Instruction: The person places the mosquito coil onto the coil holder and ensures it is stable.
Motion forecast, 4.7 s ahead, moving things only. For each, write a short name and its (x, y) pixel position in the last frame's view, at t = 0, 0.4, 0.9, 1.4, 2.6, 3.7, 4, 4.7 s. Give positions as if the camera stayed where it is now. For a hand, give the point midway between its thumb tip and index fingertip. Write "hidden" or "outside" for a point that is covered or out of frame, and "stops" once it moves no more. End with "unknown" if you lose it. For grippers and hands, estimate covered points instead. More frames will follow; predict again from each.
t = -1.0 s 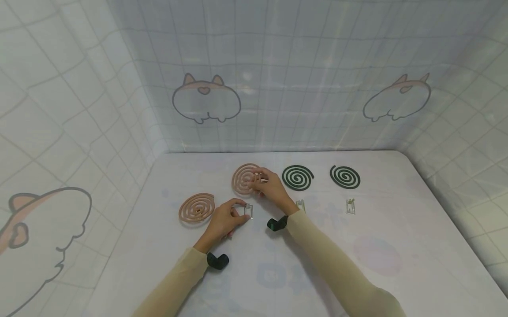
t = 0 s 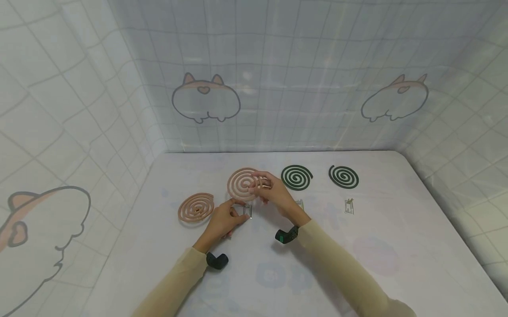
brown spiral mosquito coil: (245, 184) (246, 189) (248, 195) (248, 197) stops
right hand: (244, 182) (245, 186) (247, 193) (247, 196) (243, 202) (241, 202) stops

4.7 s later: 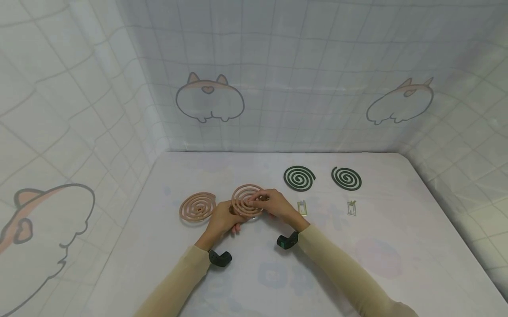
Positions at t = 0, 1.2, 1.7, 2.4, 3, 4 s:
left hand: (238, 217) (238, 216) (237, 213) (238, 204) (237, 203) (232, 207)

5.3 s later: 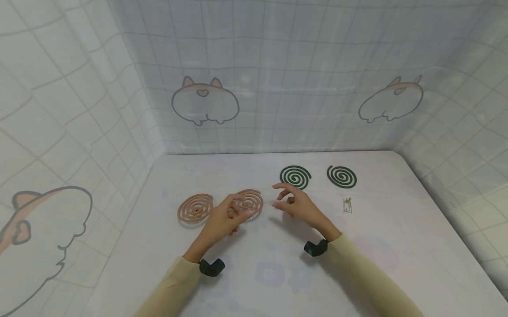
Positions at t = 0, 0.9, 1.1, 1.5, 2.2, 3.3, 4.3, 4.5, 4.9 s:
left hand: (241, 207) (278, 223) (279, 222) (283, 216) (289, 206) stops
right hand: (266, 197) (288, 189) (291, 188) (298, 184) (302, 180) (297, 172) (298, 176) (298, 173) (293, 176)

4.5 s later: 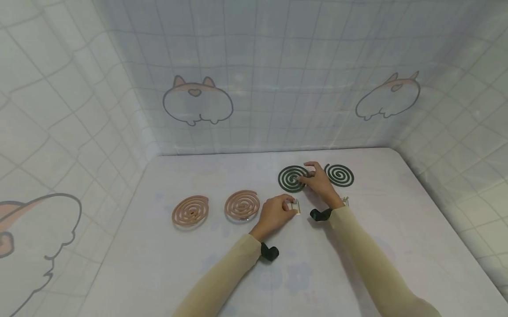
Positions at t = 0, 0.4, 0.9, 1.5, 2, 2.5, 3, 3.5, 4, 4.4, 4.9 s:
green spiral mosquito coil: (294, 179) (292, 179) (293, 179) (292, 178) (288, 183) (290, 183) (292, 184) (293, 183) (294, 183) (296, 190) (296, 197)
right hand: (294, 172) (290, 176) (292, 175) (297, 172) (294, 176) (294, 177) (289, 179) (292, 180) (296, 180) (298, 189) (299, 197)

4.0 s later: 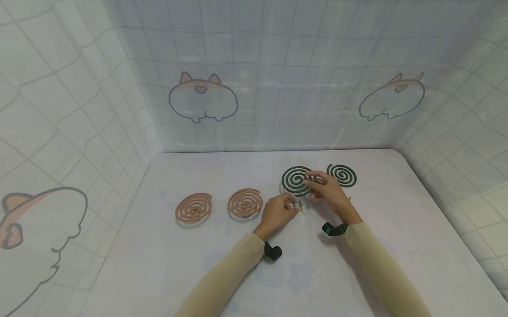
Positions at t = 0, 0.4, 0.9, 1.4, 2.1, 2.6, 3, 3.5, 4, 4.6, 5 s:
green spiral mosquito coil: (298, 181) (299, 188) (299, 194) (299, 198) stops
left hand: (291, 206) (290, 208) (286, 207) (283, 205) (282, 200) (286, 209) (284, 209) (290, 211) stops
right hand: (299, 178) (302, 187) (302, 196) (301, 200) (301, 200) (305, 199) (300, 203) (298, 199) stops

